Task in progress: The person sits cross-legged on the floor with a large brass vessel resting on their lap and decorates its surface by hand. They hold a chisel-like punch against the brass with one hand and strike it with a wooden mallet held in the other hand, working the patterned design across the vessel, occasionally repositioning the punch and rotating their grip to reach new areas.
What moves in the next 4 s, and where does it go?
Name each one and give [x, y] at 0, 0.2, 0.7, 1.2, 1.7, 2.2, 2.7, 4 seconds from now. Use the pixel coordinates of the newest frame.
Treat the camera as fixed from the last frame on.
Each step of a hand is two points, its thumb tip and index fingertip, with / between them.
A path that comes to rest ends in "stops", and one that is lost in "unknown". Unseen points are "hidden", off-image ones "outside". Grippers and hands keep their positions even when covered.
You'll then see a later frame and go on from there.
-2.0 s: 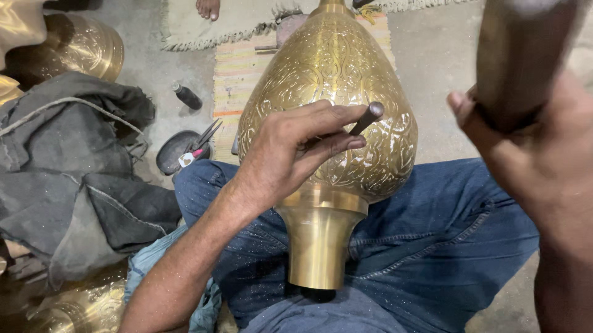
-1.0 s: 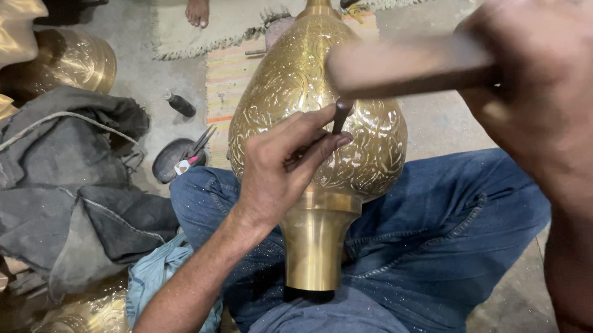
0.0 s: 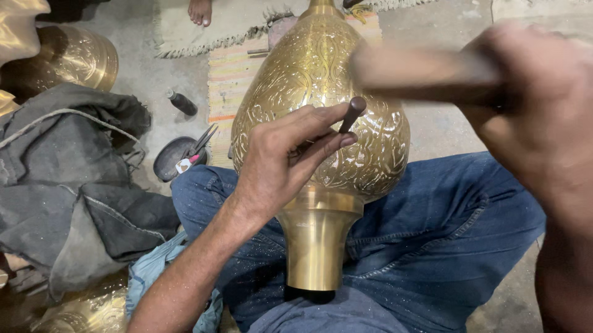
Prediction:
wooden bar mallet: [440, 75] [432, 87] [431, 94] [453, 84] [409, 97] [468, 69] [453, 70] [426, 99]
right hand: [447, 83]/[468, 63] [448, 83]/[471, 74] [452, 104]/[467, 80] [451, 107]/[475, 85] [440, 110]/[444, 90] [446, 95]/[466, 76] [444, 103]/[468, 82] [446, 111]/[469, 85]

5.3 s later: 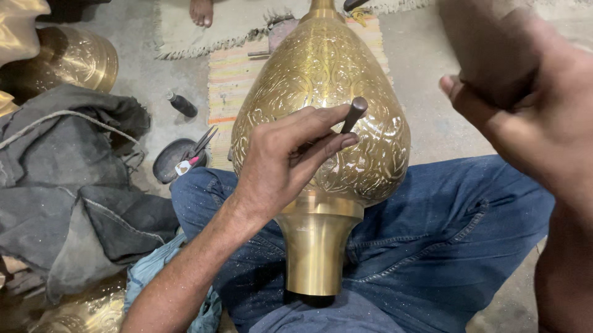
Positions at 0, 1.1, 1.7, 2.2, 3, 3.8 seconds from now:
dark metal chisel punch: [349, 123] [228, 75] [274, 93] [187, 116] [199, 98] [280, 148]
wooden bar mallet: [489, 57] [418, 109] [412, 112] [450, 72] [454, 85] [429, 109]
left hand: [345, 144]/[348, 112] [243, 85]/[238, 57] [287, 103]/[277, 69] [182, 105]/[171, 93] [193, 92]/[187, 73] [296, 155]/[277, 127]
right hand: [447, 92]/[471, 61] [436, 126]/[448, 104] [428, 136]/[438, 116] [411, 90]/[412, 91] [410, 94]/[413, 95] [436, 126]/[450, 95]

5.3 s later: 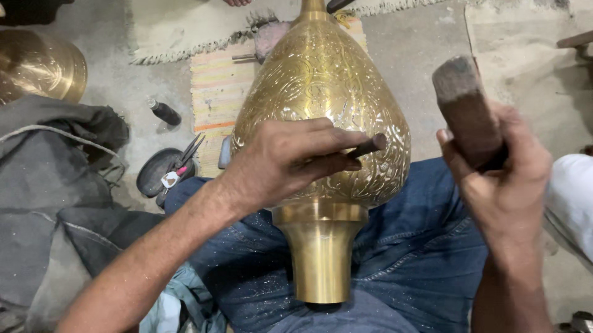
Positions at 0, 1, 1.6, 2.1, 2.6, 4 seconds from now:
wooden bar mallet: [473, 120] [451, 126] [456, 130] [465, 133] [553, 125] [450, 132]
left hand: [344, 166]/[358, 145] [347, 164]/[361, 134] [346, 163]/[366, 134] [350, 157]/[363, 131] [346, 164]/[355, 138] [350, 160]/[371, 135]
right hand: [441, 139]/[471, 110] [487, 124]/[502, 124] [455, 132]/[491, 122] [463, 138]/[491, 131] [488, 108]/[502, 100] [463, 135]/[481, 126]

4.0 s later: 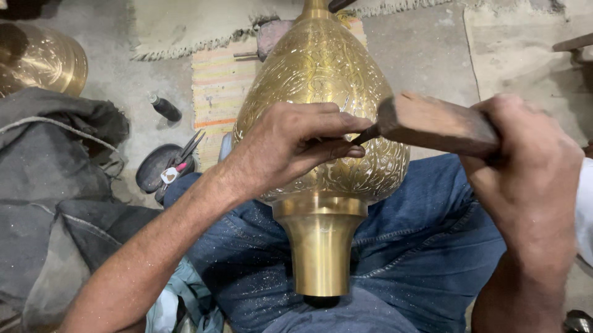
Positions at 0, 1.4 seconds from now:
dark metal chisel punch: [362, 137] [352, 128]
wooden bar mallet: [449, 129] [410, 122]
left hand: [351, 155]/[372, 130] [344, 149]/[350, 124]
right hand: [462, 131]/[480, 122] [426, 144]/[439, 124]

